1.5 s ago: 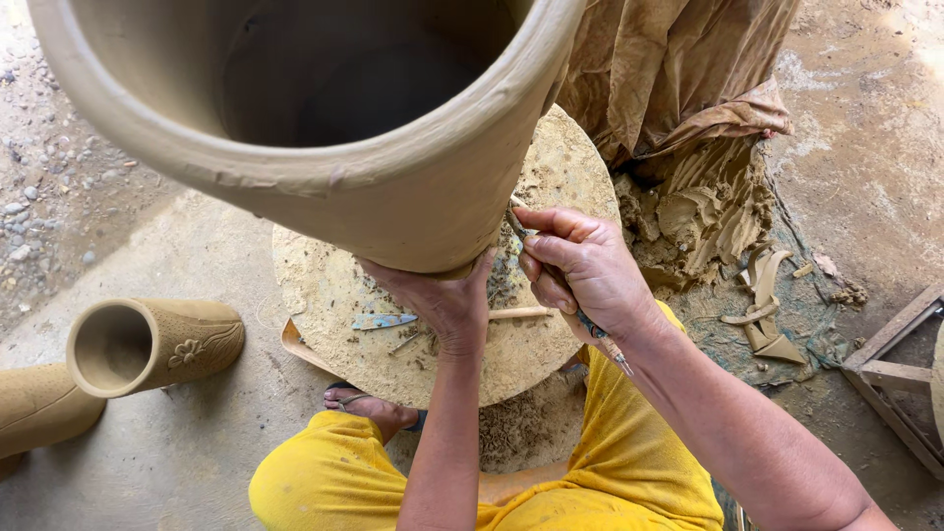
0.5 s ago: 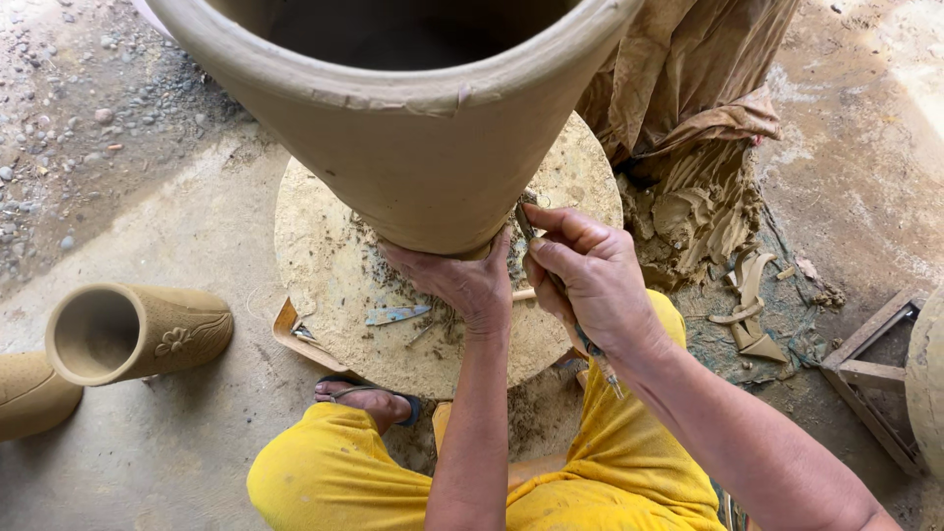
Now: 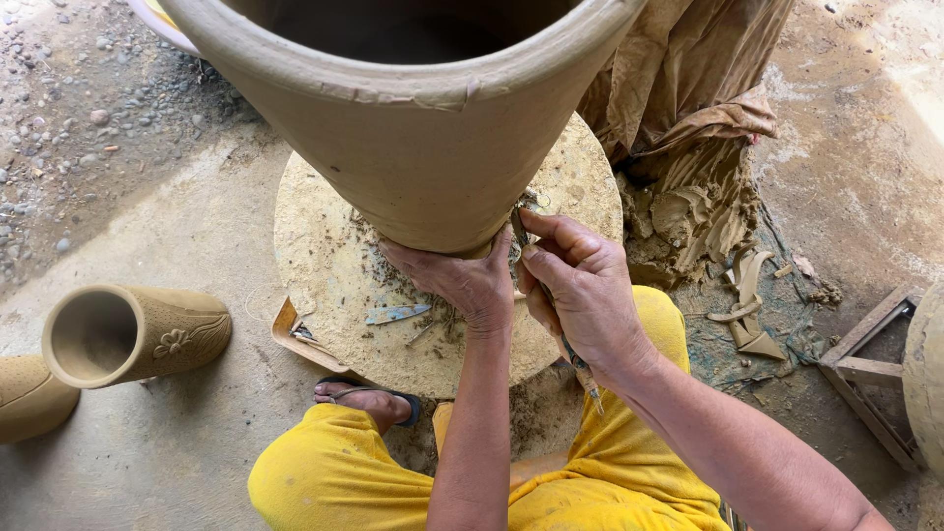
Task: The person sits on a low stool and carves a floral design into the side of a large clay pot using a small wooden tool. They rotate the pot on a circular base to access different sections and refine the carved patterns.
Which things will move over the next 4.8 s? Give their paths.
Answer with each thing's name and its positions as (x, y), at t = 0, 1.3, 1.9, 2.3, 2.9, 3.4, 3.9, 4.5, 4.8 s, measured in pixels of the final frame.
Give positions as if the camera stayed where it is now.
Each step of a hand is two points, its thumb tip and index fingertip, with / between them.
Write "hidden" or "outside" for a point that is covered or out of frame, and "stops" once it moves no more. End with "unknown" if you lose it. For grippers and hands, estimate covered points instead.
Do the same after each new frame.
large clay pot with flower relief: (413, 100) (347, 81) (355, 91) (311, 149) (314, 134) (310, 108) (323, 82) (336, 75) (348, 73)
thin metal carving tool with blue tape: (555, 307) (558, 327) (584, 276) (566, 234) (569, 242) (571, 248) (574, 248) (593, 238) (599, 244)
left hand: (509, 223)/(388, 240) (489, 224)/(332, 232) (472, 226)/(326, 235) (413, 252)/(335, 217) (437, 261)/(368, 205) (447, 263)/(387, 201) (471, 250)/(404, 193) (484, 241)/(347, 194) (494, 233)/(341, 191)
right hand: (528, 251)/(512, 220) (551, 293)/(551, 266) (573, 244)/(553, 219) (549, 196)/(523, 176) (548, 209)/(522, 186) (551, 215)/(526, 191) (548, 202)/(526, 189) (564, 188)/(539, 175) (566, 192)/(541, 174)

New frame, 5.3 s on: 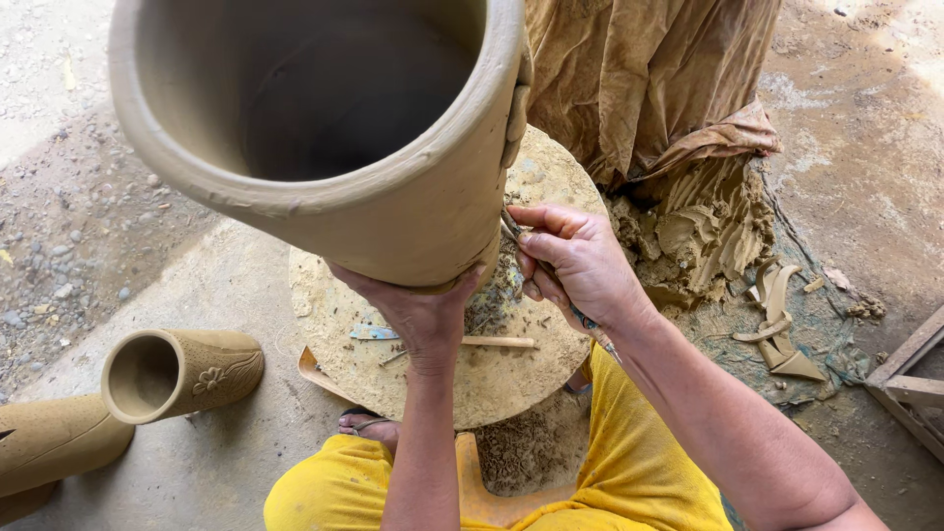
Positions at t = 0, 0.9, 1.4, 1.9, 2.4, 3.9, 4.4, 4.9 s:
large clay pot with flower relief: (347, 148) (346, 155) (350, 159) (338, 161) (345, 147) (420, 272) stops
thin metal carving tool with blue tape: (561, 288) (529, 298) (506, 300) (487, 314) (557, 300) (549, 303) (574, 275) (561, 264)
left hand: (481, 264)/(329, 250) (492, 246)/(346, 272) (489, 242)/(352, 277) (467, 245)/(342, 275) (476, 264)/(359, 277) (452, 367)/(411, 337) (441, 364)/(409, 338) (440, 364)/(409, 339)
right hand: (525, 238)/(505, 217) (508, 276)/(496, 233) (501, 292)/(494, 246) (489, 312)/(482, 262) (560, 297)/(559, 264) (549, 299)/(545, 280) (570, 293)/(575, 256) (519, 292)/(517, 295)

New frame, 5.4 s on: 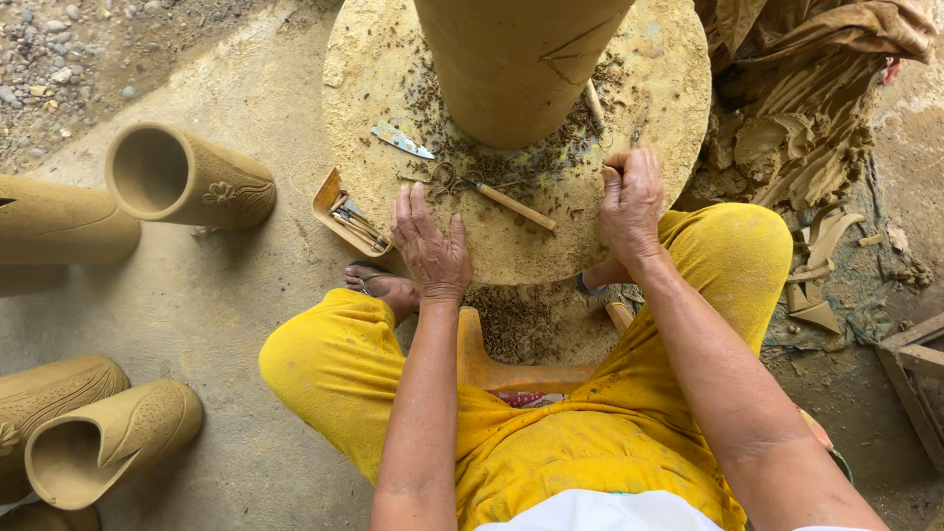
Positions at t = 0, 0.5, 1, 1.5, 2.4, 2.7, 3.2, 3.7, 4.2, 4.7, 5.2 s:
large clay pot with flower relief: (519, 62) (519, 62) (519, 62) (519, 62) outside outside outside outside outside outside outside
left hand: (458, 213)/(414, 184) (463, 218)/(428, 191) (491, 222)/(455, 196) (441, 166)/(390, 140) outside outside outside outside outside outside outside
right hand: (611, 164)/(610, 172) (573, 157)/(578, 144) (582, 108)/(584, 97) (580, 84)/(582, 78) (595, 79)/(603, 89) (558, 135)/(584, 77) (553, 129)/(581, 71) (604, 77)/(615, 61) (594, 58)/(638, 14) (583, 69)/(601, 67) (583, 103)/(594, 55)

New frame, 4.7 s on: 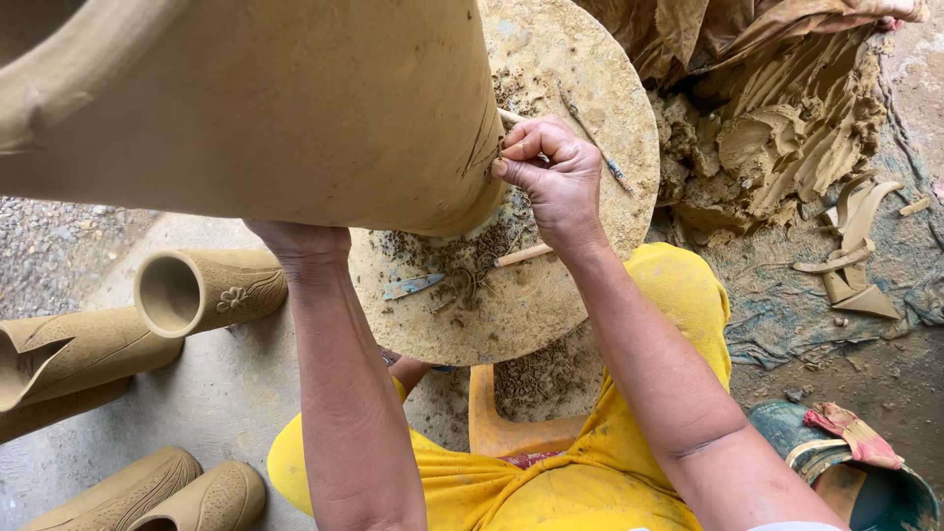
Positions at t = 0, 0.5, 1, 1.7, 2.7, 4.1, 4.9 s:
large clay pot with flower relief: (288, 106) (295, 107) (365, 134) (310, 96) (271, 226) (271, 226) (236, 163)
wooden-handled carving tool: (525, 254) (525, 254) (525, 254) (515, 169) (484, 295) (570, 205) (499, 174)
left hand: (246, 154)/(261, 120) (245, 152)/(260, 114) (215, 212)/(249, 139) (199, 174)/(230, 107) (432, 301)/(398, 248) (415, 273)/(299, 192) (408, 214)/(211, 128)
right hand: (492, 169)/(507, 167) (498, 205)/(493, 163) (548, 260)/(545, 248) (515, 170)/(508, 157) (515, 303)/(516, 238) (561, 225)/(563, 194) (484, 183)/(485, 177)

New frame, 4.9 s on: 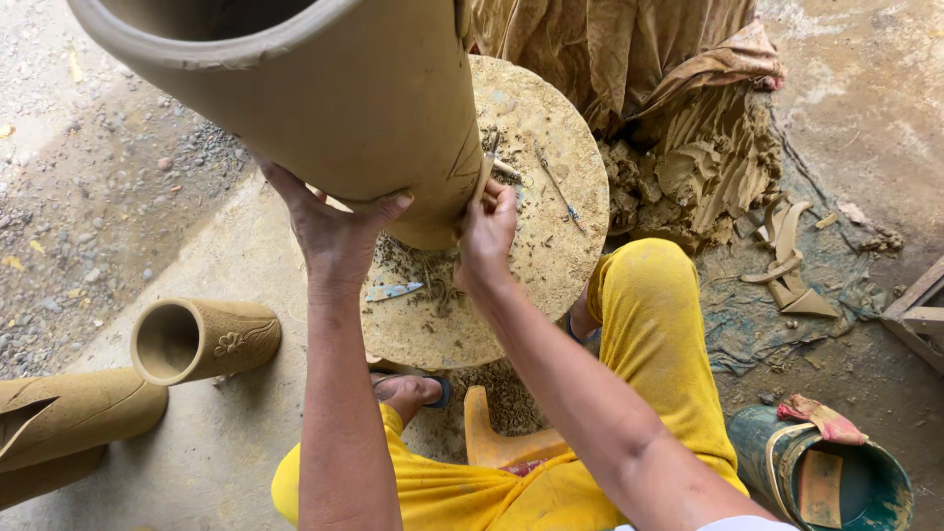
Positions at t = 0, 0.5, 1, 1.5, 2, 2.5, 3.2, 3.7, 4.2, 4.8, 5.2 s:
large clay pot with flower relief: (332, 100) (313, 90) (311, 80) (304, 66) (294, 68) (290, 61) (298, 56) (302, 57) (308, 55) (307, 59) (306, 46)
wooden-handled carving tool: (482, 180) (484, 172) (484, 155) (481, 146) (476, 155) (471, 155) (480, 154) (481, 163) (484, 141) (473, 178) (483, 148)
left hand: (416, 198)/(269, 134) (424, 193)/(238, 147) (417, 207)/(296, 132) (424, 197)/(276, 147) (428, 199)/(279, 156) (419, 198)/(281, 153) (419, 201)/(282, 153) (428, 201)/(274, 158) (428, 199)/(275, 154) (430, 201)/(270, 150) (422, 203)/(284, 156)
right hand: (471, 188)/(471, 187) (479, 170)/(476, 170) (478, 158)/(474, 151) (475, 156)/(472, 149) (474, 176)/(470, 173) (469, 175)/(465, 169) (480, 167)/(476, 162) (481, 169)/(472, 161) (479, 168)/(474, 167) (470, 180)/(469, 175) (480, 168)/(475, 162)

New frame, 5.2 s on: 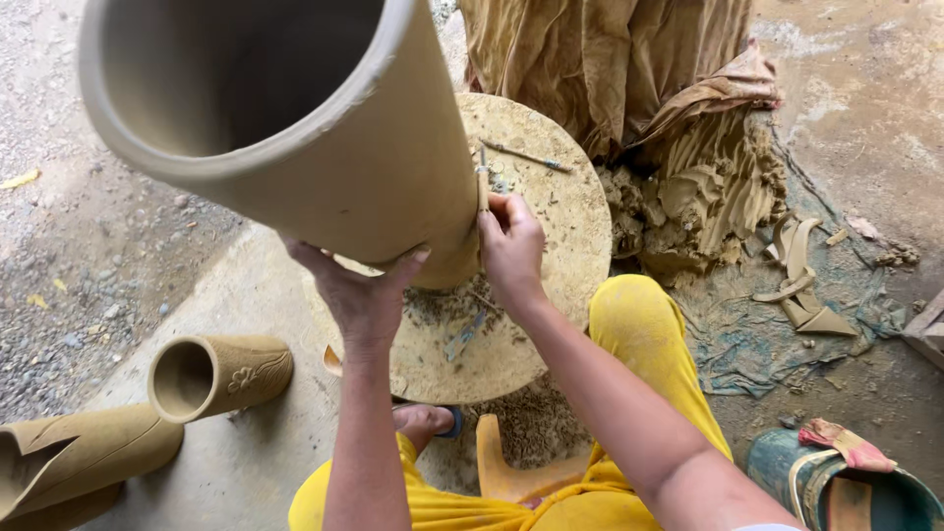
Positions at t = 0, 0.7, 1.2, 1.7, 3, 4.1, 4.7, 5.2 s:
large clay pot with flower relief: (310, 136) (298, 123) (299, 137) (301, 122) (300, 131) (307, 145) (328, 146) (318, 146)
wooden-handled carving tool: (484, 192) (487, 215) (482, 208) (489, 215) (489, 216) (472, 247) (535, 276) (505, 313)
left hand: (426, 251)/(293, 213) (412, 259)/(328, 212) (412, 257)/(309, 204) (402, 259)/(346, 206) (380, 253)/(352, 228) (389, 263)/(320, 203) (482, 235)/(338, 257) (482, 248)/(366, 265)
right hand: (482, 210)/(476, 205) (482, 213)/(477, 213) (485, 212)/(482, 211) (489, 208)/(484, 208) (486, 210)/(483, 212) (476, 230)/(477, 228) (535, 283)/(540, 281) (510, 324)/(512, 315)

